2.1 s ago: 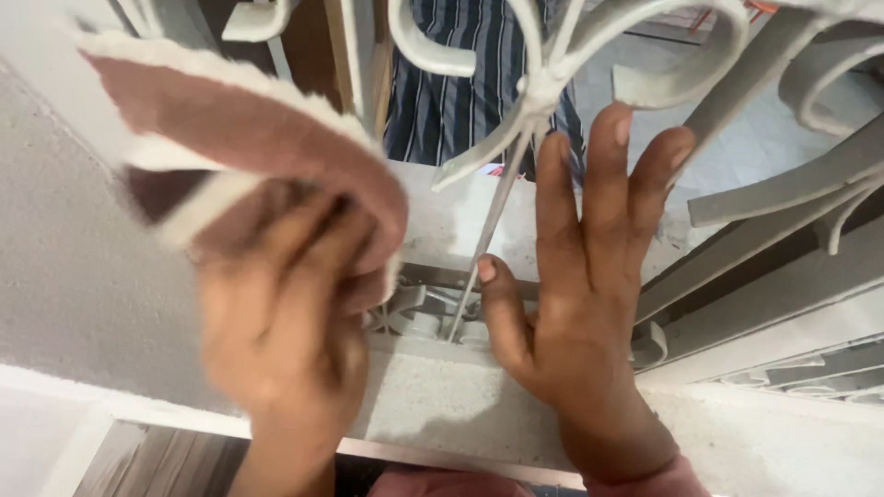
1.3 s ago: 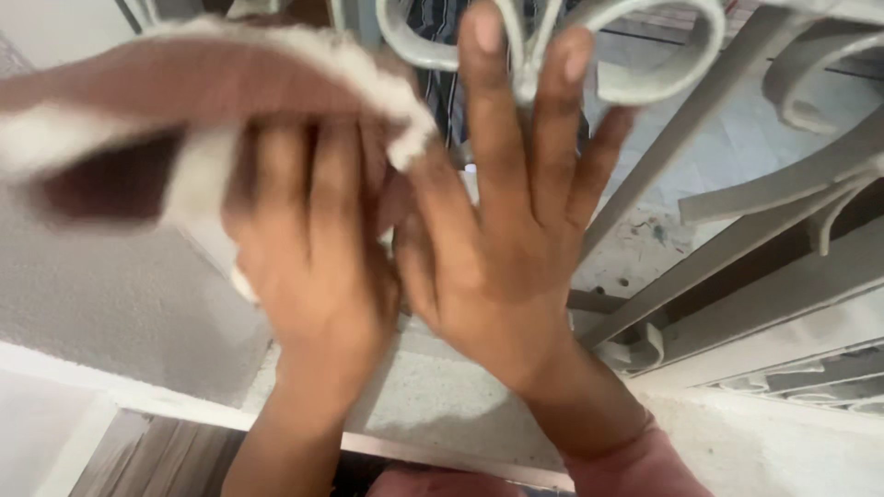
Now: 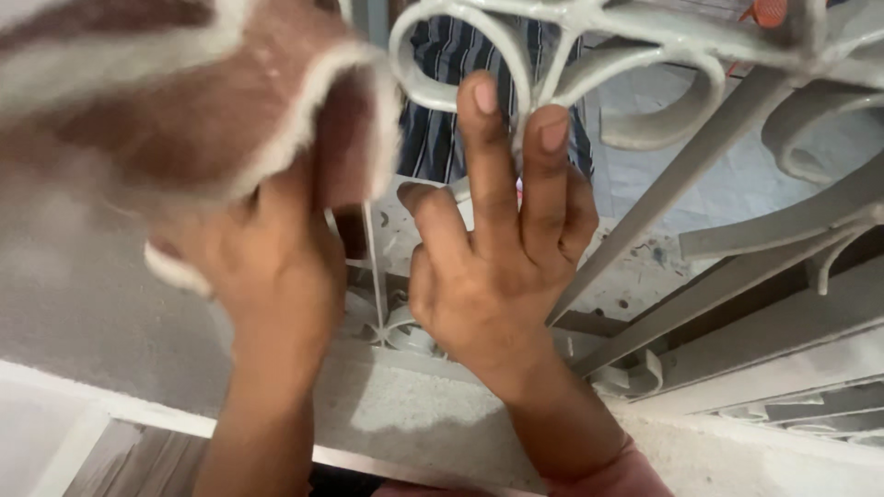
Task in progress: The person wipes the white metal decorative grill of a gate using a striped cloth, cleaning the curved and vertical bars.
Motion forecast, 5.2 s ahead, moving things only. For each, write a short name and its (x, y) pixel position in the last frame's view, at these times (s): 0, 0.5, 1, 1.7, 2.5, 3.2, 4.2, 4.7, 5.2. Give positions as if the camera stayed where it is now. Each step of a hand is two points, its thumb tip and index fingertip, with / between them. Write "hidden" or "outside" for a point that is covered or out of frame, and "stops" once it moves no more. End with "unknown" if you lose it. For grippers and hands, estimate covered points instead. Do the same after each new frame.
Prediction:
brown and white striped cloth: (200, 104) (237, 245) (274, 218) (283, 362) (486, 228) (497, 222) (577, 247) (576, 286) (736, 300)
left hand: (299, 192)/(299, 177) (382, 266)/(374, 218) (384, 249)/(351, 203) (395, 288)/(390, 242) (477, 193)/(413, 112) (447, 214)/(416, 137) (512, 203)/(523, 152) (472, 206)/(508, 163) (450, 214)/(513, 169)
right hand: (457, 202)/(433, 205) (424, 204)/(438, 189) (394, 228)/(414, 150) (360, 425)/(358, 351) (512, 227)/(501, 190) (522, 230)/(500, 216) (615, 286)/(646, 212) (616, 322)/(621, 275) (738, 272)/(769, 227)

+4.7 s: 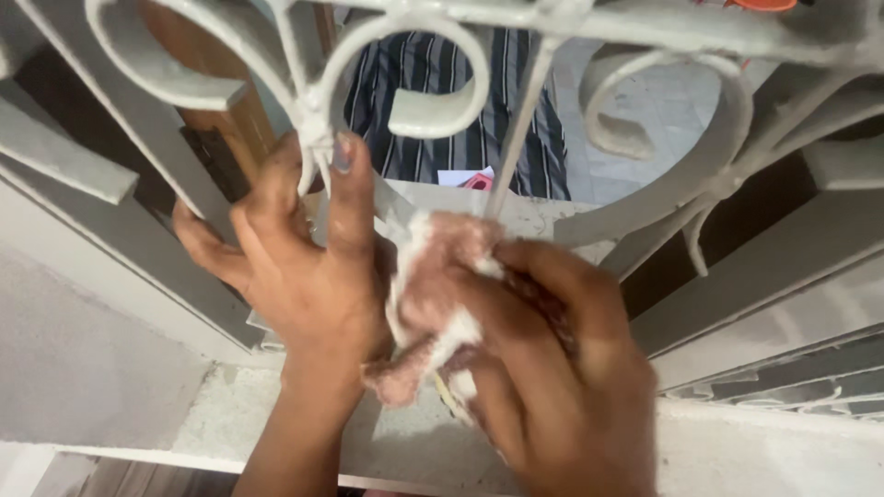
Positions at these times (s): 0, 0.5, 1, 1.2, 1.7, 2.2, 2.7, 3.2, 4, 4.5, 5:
brown and white striped cloth: (439, 290) (610, 292) (626, 307) (631, 253) (622, 278) (616, 296) (590, 272) (605, 281) (564, 261) (555, 295) (523, 312)
left hand: (349, 208)/(353, 160) (330, 218)/(349, 167) (337, 224)/(344, 165) (348, 223)/(345, 170) (337, 230)/(335, 161) (333, 228)/(338, 157) (335, 222)/(342, 164) (342, 230)/(333, 163) (431, 275)/(408, 202) (438, 254)/(462, 197) (438, 253)/(465, 195)
right hand: (490, 325)/(480, 275) (613, 260)/(632, 209) (659, 279)/(687, 232) (677, 259)/(711, 212) (702, 258)/(719, 200) (665, 275)/(662, 221) (644, 270)/(638, 229) (637, 243)/(629, 216) (593, 242)/(571, 221) (613, 245)/(577, 232) (576, 260)/(543, 262)

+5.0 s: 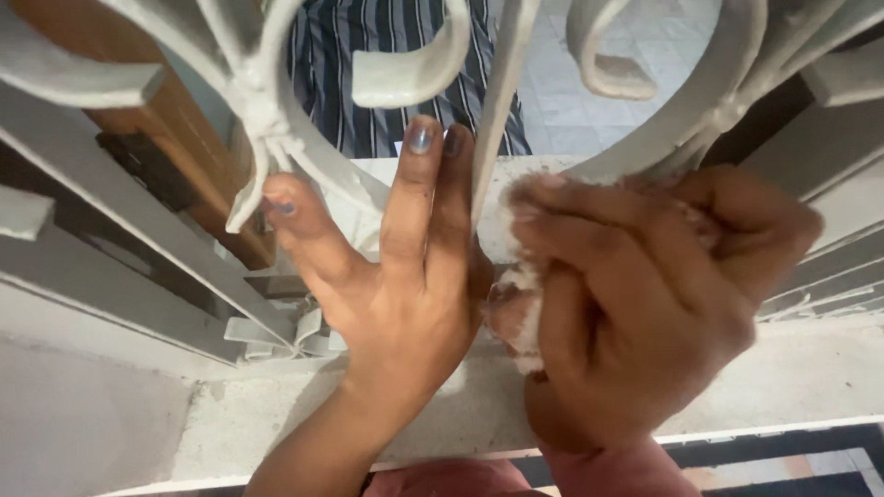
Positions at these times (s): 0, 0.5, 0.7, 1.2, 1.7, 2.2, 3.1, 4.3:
brown and white striped cloth: (525, 283) (681, 233) (690, 235) (657, 243) (799, 165) (845, 188) (867, 201) (826, 218)
left hand: (418, 232)/(439, 165) (418, 229)/(431, 164) (417, 239)/(432, 165) (423, 234)/(430, 161) (710, 253)/(707, 158) (703, 244)/(676, 181) (717, 258)/(716, 176) (805, 259)/(834, 174)
right hand: (575, 219)/(539, 226) (757, 186)/(712, 135) (726, 194)/(694, 149) (745, 158)/(750, 130) (807, 209)/outside (862, 212)/outside outside (830, 205)/(868, 145)

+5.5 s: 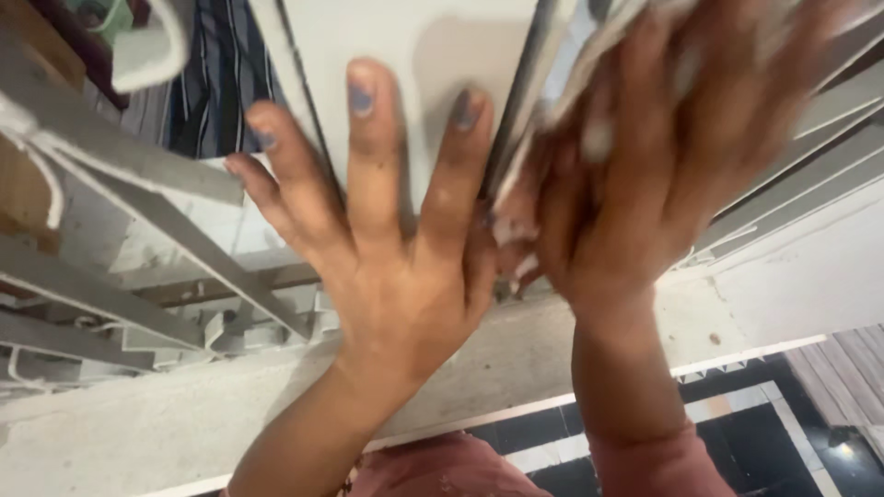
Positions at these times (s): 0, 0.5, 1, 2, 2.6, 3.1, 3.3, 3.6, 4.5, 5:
brown and white striped cloth: (566, 145) (552, 205) (640, 198) (752, 157) (702, 153) (783, 170) (775, 159) (834, 152) (807, 177) (841, 167)
left hand: (436, 191)/(477, 99) (473, 196)/(492, 136) (473, 200)/(504, 113) (563, 200)/(555, 125) (558, 196)/(552, 126) (553, 203)/(553, 131) (567, 200)/(552, 133) (678, 198)/(692, 135) (681, 152)/(767, 96) (672, 154)/(773, 109)
right hand: (610, 117)/(638, 41) (553, 190)/(557, 166) (681, 171)/(683, 139) (729, 161)/(791, 120) (705, 159)/(725, 128) (824, 144)/(867, 98) (810, 150)/(865, 99) (839, 161)/outside (833, 160)/(828, 141) (853, 153)/(842, 141)

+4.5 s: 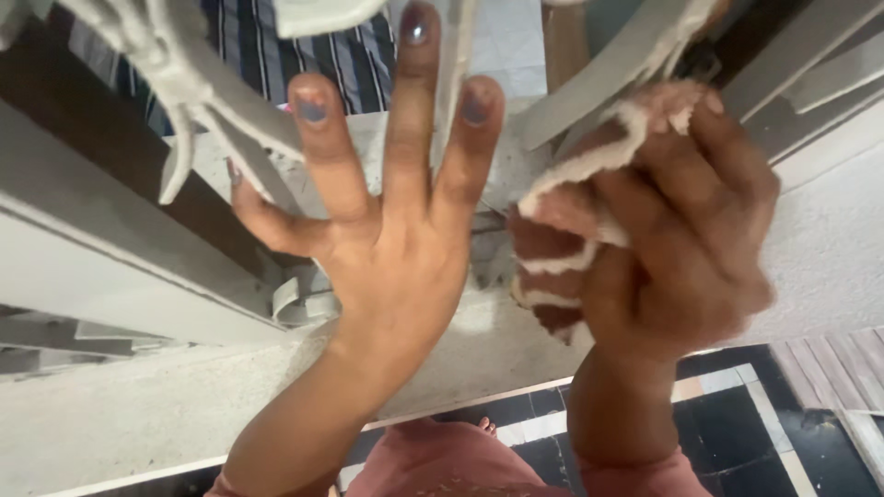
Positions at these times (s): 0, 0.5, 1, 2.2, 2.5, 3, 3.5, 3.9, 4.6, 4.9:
brown and white striped cloth: (580, 200) (598, 193) (683, 217) (772, 148) (750, 138) (776, 149) (759, 169) (649, 137) (630, 142) (577, 135)
left hand: (446, 163)/(464, 100) (440, 165)/(456, 120) (486, 193)/(525, 91) (589, 137)/(671, 78) (584, 146)/(671, 81) (604, 151)/(679, 75) (605, 155)/(691, 85) (442, 156)/(512, 73) (468, 191)/(541, 102) (408, 235)/(396, 103)
right hand: (612, 179)/(597, 155) (612, 175)/(599, 159) (706, 149)/(718, 101) (856, 108)/(864, 69) (857, 94)/(856, 76) outside (864, 105)/(882, 39) (817, 92)/(828, 21) (716, 138)/(702, 79) (667, 153)/(641, 98)

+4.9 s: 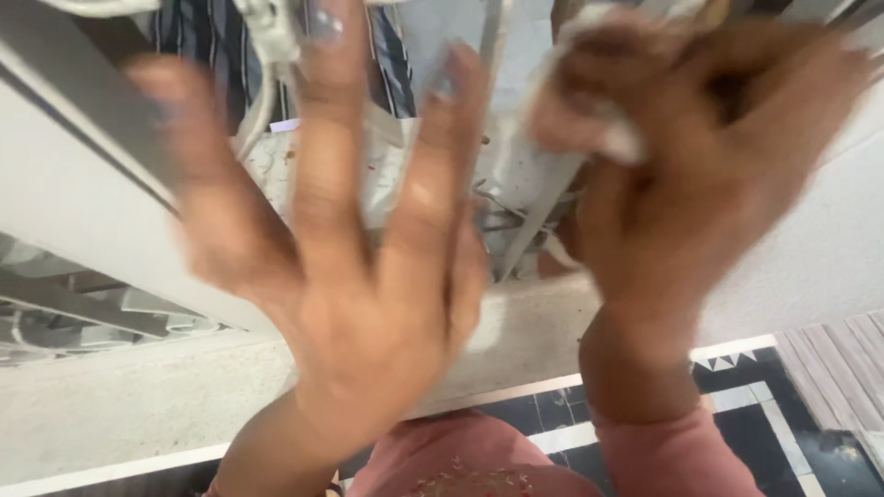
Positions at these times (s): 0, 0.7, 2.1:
brown and white striped cloth: (587, 110) (533, 169) (391, 174)
left hand: (442, 185)/(438, 66) (345, 137)/(365, 20) (298, 180)/(275, 102)
right hand: (668, 125)/(644, 72) (571, 158)/(563, 94) (364, 98)/(408, 67)

